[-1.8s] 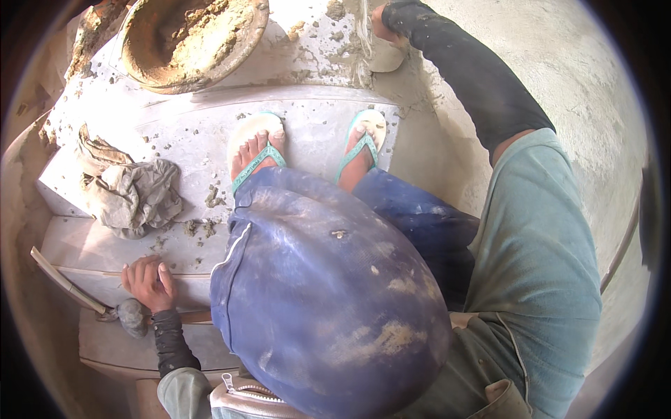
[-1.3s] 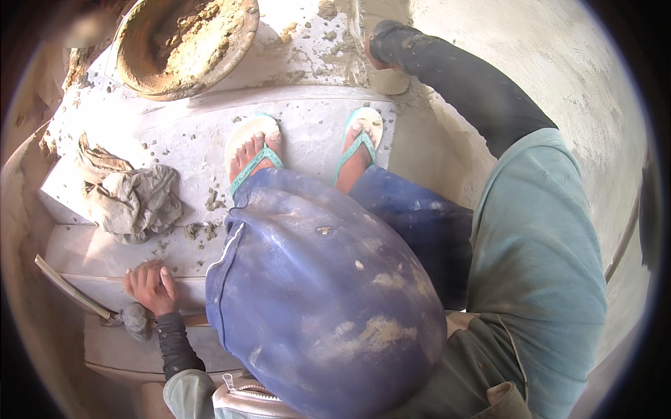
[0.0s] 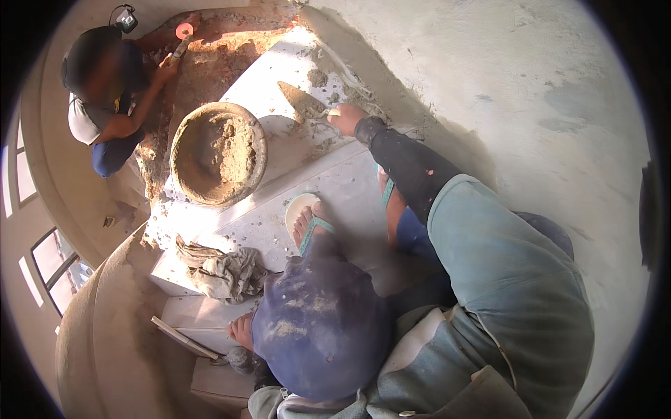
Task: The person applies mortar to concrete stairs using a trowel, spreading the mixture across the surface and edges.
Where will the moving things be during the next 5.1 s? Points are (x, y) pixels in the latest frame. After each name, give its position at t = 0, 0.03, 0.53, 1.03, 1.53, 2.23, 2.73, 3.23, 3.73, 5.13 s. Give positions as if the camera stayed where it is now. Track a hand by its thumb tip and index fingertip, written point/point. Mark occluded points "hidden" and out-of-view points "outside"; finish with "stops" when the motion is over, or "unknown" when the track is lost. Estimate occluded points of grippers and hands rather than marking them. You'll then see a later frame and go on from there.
metal trowel with wooden handle: (309, 105) (312, 103) (365, 94) (320, 140) (425, 100) (439, 145) (434, 152) (437, 149) (421, 147) (430, 140)
right hand: (333, 119)/(343, 117) (331, 117)/(341, 114) (360, 107)/(371, 102) (358, 170)/(368, 159) (464, 121)/(477, 124) (439, 153)/(444, 156) (436, 170)/(441, 168) (422, 174)/(440, 165) (412, 174)/(418, 169) (424, 166)/(431, 152)

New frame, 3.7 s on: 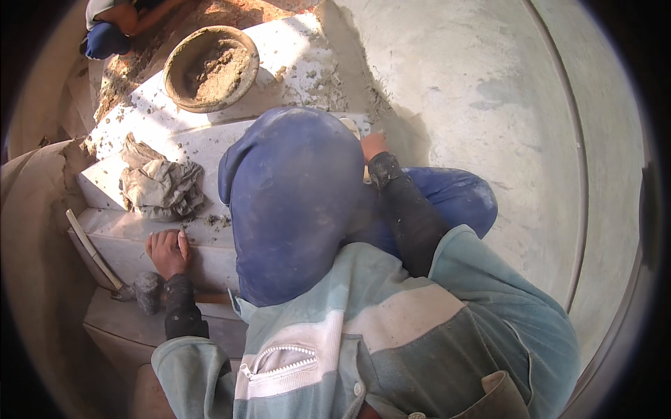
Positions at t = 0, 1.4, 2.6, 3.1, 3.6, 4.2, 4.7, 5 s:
metal trowel with wooden handle: (373, 128) (381, 126) (374, 121) (382, 116) (402, 105) (301, 50) (232, 23) (224, 44)
right hand: (359, 147)/(365, 145) (370, 145)/(378, 137) (369, 140)/(373, 141) (373, 133)/(377, 134) (393, 124)/(401, 132) (340, 69)/(348, 54) (281, 13)/(286, 5) (247, 41)/(252, 42)

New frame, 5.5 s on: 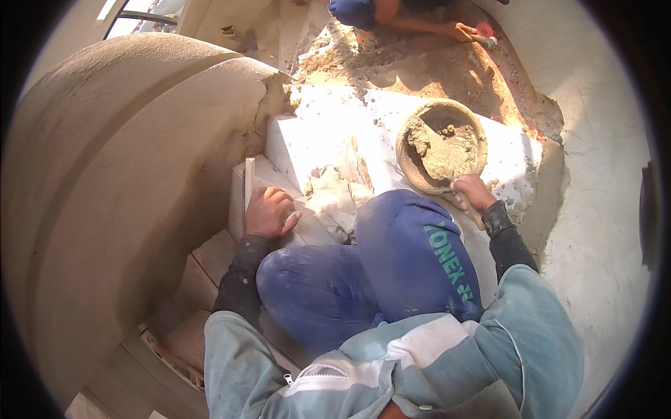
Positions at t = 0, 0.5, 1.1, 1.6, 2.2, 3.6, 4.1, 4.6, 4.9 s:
metal trowel with wooden handle: (447, 168) (459, 168) (297, 98) (302, 91) (282, 105) (288, 96) (321, 72) (284, 73) (280, 66)
right hand: (454, 187)/(456, 194) (463, 197)/(464, 201) (306, 120)/(314, 118) (312, 98)/(313, 108) (287, 97)/(290, 107) (302, 100)/(300, 99) (341, 60)/(333, 56) (298, 60)/(289, 59) (293, 53)/(283, 50)

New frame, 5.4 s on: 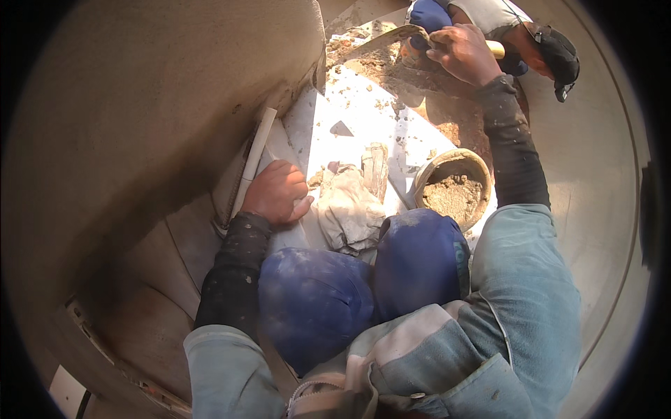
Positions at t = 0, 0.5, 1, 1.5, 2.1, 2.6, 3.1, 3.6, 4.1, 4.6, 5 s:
metal trowel with wooden handle: (391, 38) (469, 197) (440, 197) (418, 120) (371, 75) (342, 55) (340, 42) (355, 23) (343, 56) (339, 48) (339, 43)
right hand: (435, 50)/(435, 38) (483, 205)/(483, 205) (452, 218)/(452, 228) (409, 151)/(418, 153) (406, 87)/(401, 80) (369, 53)/(363, 45) (365, 39)/(362, 33) (390, 31)/(389, 25) (365, 38)/(366, 38) (360, 37)/(352, 31) (366, 43)/(357, 31)

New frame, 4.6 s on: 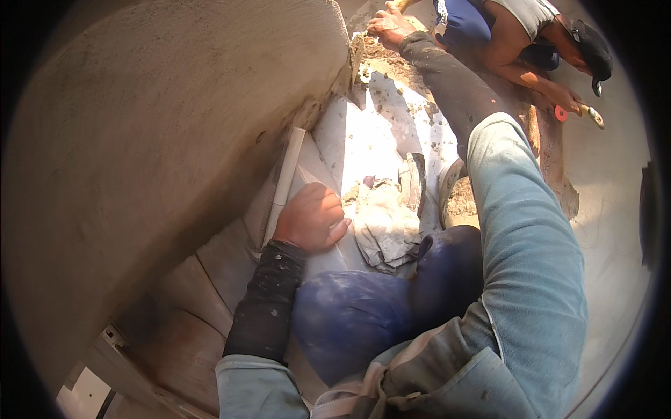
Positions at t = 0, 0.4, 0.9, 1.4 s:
metal trowel with wooden handle: (360, 50) (359, 45) (366, 56) (378, 59)
right hand: (380, 38)/(371, 31) (388, 43)/(377, 31) (392, 68)/(385, 56) (413, 61)/(409, 49)

